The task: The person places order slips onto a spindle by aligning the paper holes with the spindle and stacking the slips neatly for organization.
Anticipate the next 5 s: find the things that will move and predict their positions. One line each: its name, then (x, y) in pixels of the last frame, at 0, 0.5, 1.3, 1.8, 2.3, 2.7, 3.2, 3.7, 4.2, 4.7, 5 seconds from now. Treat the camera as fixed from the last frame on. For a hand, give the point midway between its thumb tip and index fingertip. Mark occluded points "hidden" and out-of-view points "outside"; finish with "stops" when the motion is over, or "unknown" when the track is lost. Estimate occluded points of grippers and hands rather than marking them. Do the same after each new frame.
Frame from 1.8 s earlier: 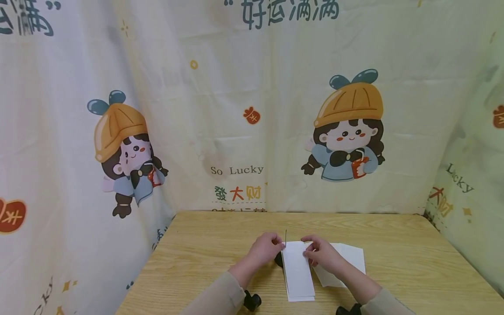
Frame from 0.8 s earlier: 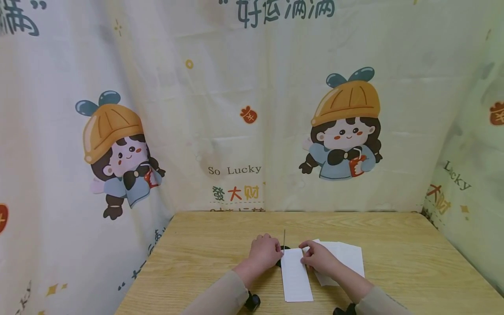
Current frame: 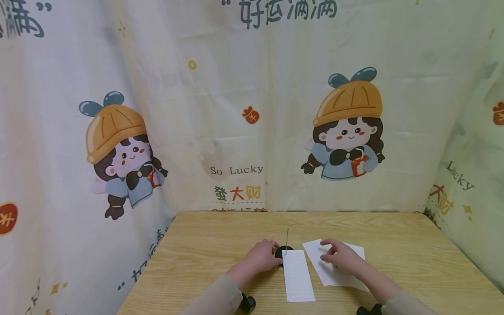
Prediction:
white lined order slip: (357, 252) (354, 267) (354, 266) (354, 265) (355, 266) (354, 265) (356, 262) (355, 257) (357, 251) (344, 252) (332, 250)
left hand: (281, 258) (281, 260) (281, 260) (281, 259) (281, 260) (281, 259) (281, 259) (281, 259) (280, 253) (280, 241) (282, 236)
right hand: (322, 255) (357, 254) (361, 254) (360, 256) (360, 258) (365, 251) (366, 244) (365, 238) (366, 232) (352, 232) (340, 229)

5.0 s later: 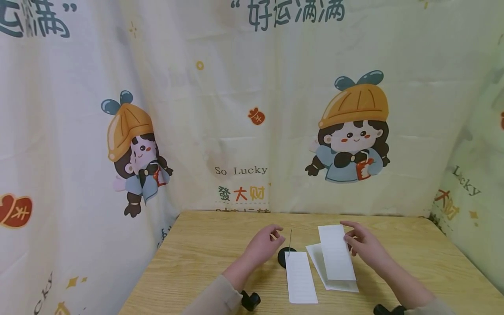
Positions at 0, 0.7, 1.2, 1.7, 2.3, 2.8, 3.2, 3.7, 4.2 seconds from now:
white lined order slip: (336, 252) (317, 249) (307, 251) (308, 250) (305, 251) stops
left hand: (285, 237) (289, 232) stops
right hand: (344, 232) (324, 228) (315, 230) (316, 229) (311, 230) (310, 231) stops

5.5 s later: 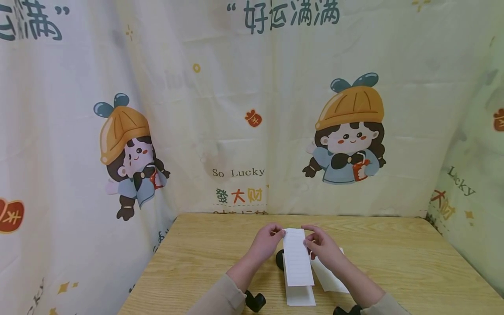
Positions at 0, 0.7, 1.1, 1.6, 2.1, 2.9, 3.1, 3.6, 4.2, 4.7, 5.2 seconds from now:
white lined order slip: (298, 257) (298, 264) (298, 268) (298, 274) (298, 277) stops
white lined order slip: (333, 282) (333, 282) (333, 282) (333, 282) (333, 282) (333, 282) (333, 282) (333, 282) (333, 282) (340, 268) (340, 268)
left hand: (286, 235) (286, 242) (285, 247) (284, 253) (284, 257) stops
right hand: (303, 237) (303, 243) (303, 248) (303, 255) (302, 260) (303, 261) (303, 260) (317, 258) (340, 254) (341, 255) (342, 258)

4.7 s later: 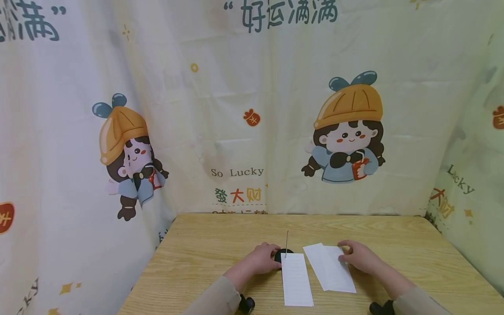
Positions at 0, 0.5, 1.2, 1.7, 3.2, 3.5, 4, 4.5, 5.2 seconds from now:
white lined order slip: (338, 269) (337, 266) (335, 267) (339, 262) (356, 271) (350, 283) (322, 278) (305, 266) (308, 258)
left hand: (281, 261) (282, 261) (281, 261) (281, 261) (281, 262) (280, 261) (278, 244) (285, 230) (289, 232)
right hand: (340, 255) (341, 258) (342, 257) (347, 247) (344, 233) (332, 234) (318, 231) (310, 228) (308, 230)

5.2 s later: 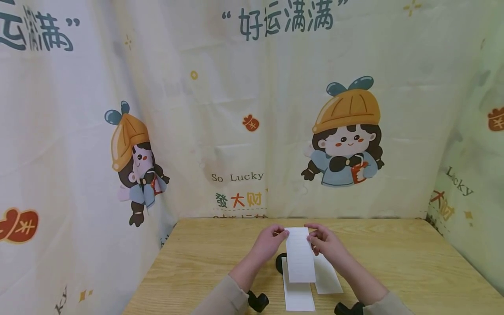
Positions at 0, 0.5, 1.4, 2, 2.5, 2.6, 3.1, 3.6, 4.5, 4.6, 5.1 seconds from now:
white lined order slip: (300, 255) (300, 256) (298, 258) (298, 259) (297, 261) (296, 262) (296, 263) (295, 270) (296, 279) (296, 280) (297, 284)
left hand: (289, 236) (289, 236) (288, 238) (286, 237) (285, 238) (285, 238) (285, 240) (283, 248) (283, 257) (283, 258) (282, 263)
right hand: (308, 233) (307, 234) (305, 236) (306, 238) (305, 240) (304, 240) (303, 242) (302, 249) (302, 260) (302, 261) (303, 265)

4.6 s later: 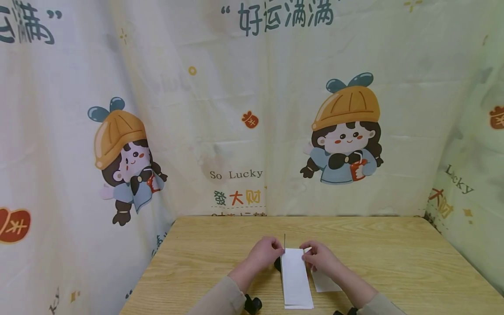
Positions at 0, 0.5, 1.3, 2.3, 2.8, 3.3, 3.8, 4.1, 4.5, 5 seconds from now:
white lined order slip: (323, 283) (323, 283) (323, 283) (323, 283) (323, 283) (324, 269) stops
right hand: (302, 257) (302, 261) (303, 259) (324, 256) (324, 255) (325, 260) (327, 260) (330, 255) (331, 253) (332, 248)

